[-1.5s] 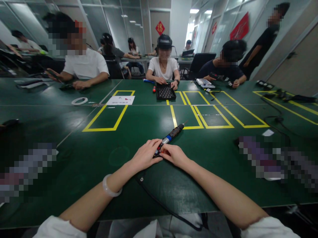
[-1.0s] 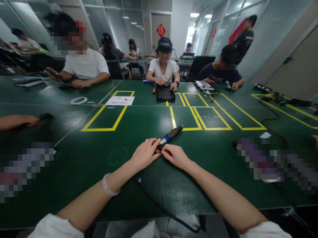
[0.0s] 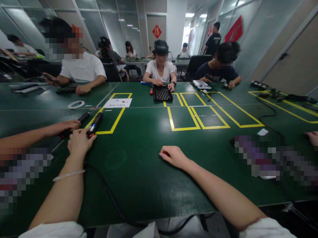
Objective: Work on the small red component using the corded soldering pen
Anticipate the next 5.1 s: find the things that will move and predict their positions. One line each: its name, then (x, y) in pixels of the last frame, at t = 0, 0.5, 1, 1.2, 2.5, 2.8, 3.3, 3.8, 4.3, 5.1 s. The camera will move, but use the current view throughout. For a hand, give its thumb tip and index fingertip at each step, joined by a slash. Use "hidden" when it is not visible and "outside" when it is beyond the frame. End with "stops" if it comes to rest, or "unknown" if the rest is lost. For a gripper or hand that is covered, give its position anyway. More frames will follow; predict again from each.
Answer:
black and blue corded soldering pen: (93, 128) (95, 125) (92, 127) (92, 127) (92, 127) (92, 127) (95, 127) (137, 129) (163, 139) (160, 137)
small red component: (131, 141) (142, 146) (155, 152) (158, 156) (157, 151) (157, 151) (157, 152) (157, 152) (159, 153) (154, 150)
left hand: (97, 135)/(88, 130) (100, 131)/(94, 132) (154, 154)/(159, 145) (156, 157)/(162, 146) (156, 152)/(157, 151) (120, 134)/(116, 128) (100, 138)/(92, 133) (135, 144)/(133, 134) (156, 158)/(159, 144) (156, 150)/(156, 139)
right hand: (161, 154)/(162, 156) (160, 155)/(162, 156) (158, 161)/(155, 153) (157, 160)/(157, 158) (157, 154)/(159, 152) (157, 153)/(160, 152) (157, 155)/(160, 153) (157, 155)/(160, 153) (159, 156)/(162, 154) (160, 152)/(160, 154)

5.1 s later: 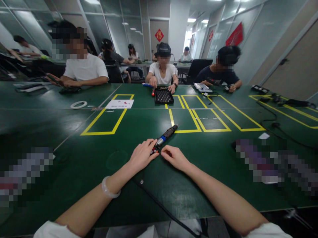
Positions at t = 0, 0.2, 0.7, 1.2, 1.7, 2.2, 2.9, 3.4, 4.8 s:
black and blue corded soldering pen: (163, 139) (150, 132) (100, 126) (96, 127) (97, 128) (97, 128) (97, 128) (97, 126) (160, 138)
small red component: (156, 151) (143, 142) (146, 144) (149, 147) (152, 149) (158, 156) (159, 154) (159, 155) (162, 155)
left hand: (158, 152)/(158, 140) (147, 143)/(145, 134) (102, 135)/(95, 131) (98, 136)/(91, 136) (152, 148)/(156, 142) (160, 158)/(163, 149) (157, 151)/(160, 151) (100, 135)/(88, 132) (153, 154)/(154, 142)

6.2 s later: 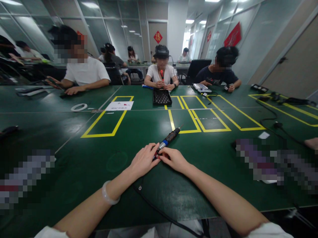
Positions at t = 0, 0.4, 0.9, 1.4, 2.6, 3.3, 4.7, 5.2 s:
black and blue corded soldering pen: (165, 142) (143, 131) (100, 128) (100, 128) (100, 129) (100, 129) hidden (107, 128)
left hand: (159, 157)/(160, 144) (140, 142)/(138, 132) (104, 136)/(95, 132) (105, 137)/(97, 137) (158, 157)/(163, 147) (158, 156)/(160, 153) unknown

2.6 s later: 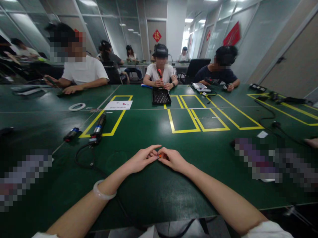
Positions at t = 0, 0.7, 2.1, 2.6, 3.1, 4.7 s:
black and blue corded soldering pen: (98, 129) (98, 129) hidden (106, 128) (145, 135) (165, 142)
left hand: (158, 157)/(162, 147) (157, 156)/(159, 153) unknown

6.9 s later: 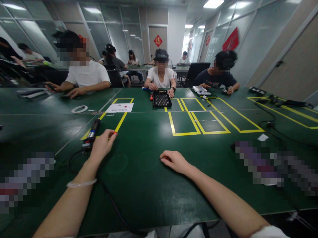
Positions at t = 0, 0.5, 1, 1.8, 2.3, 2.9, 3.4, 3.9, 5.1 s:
black and blue corded soldering pen: (92, 133) (92, 133) (92, 133) (92, 133) (93, 131) (93, 132) (111, 130) (152, 138) (165, 143)
small red component: (115, 134) (160, 161) (159, 158) (159, 157) (159, 157) (159, 158) (158, 158) (159, 159) (163, 158)
left hand: (117, 135)/(116, 134) (158, 162)/(163, 150) (158, 161)/(159, 159) (152, 151)/(153, 150) (101, 140)/(89, 136) (99, 141)/(89, 139) (114, 142)/(108, 137) (148, 155)/(149, 141) (157, 162)/(160, 147)

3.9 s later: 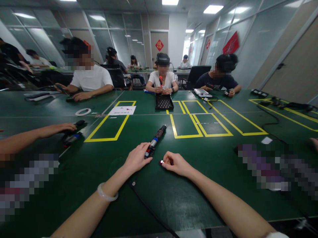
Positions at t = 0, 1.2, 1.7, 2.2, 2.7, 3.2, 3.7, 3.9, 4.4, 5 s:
black and blue corded soldering pen: (155, 141) (168, 146) (169, 146) (165, 144) (124, 130) (104, 132) stops
small red component: (162, 162) (165, 161) (162, 160) hidden hidden hidden (148, 145) (160, 161) stops
left hand: (151, 157)/(152, 144) (160, 164)/(163, 150) (163, 165)/(164, 149) (159, 158)/(161, 145) (121, 140)/(117, 134) (104, 143)/(98, 141) (147, 147)/(149, 139) (159, 161)/(163, 148) (161, 161)/(163, 159) (132, 140)/(129, 135)
right hand: (163, 166)/(165, 163) (165, 165)/(167, 163) (161, 163)/(163, 162) (165, 161)/(165, 161) (165, 161)/(165, 163) (165, 162)/(165, 164) (164, 161)/(164, 160) (164, 164)/(160, 158) (163, 158)/(165, 164) (162, 161)/(164, 159)

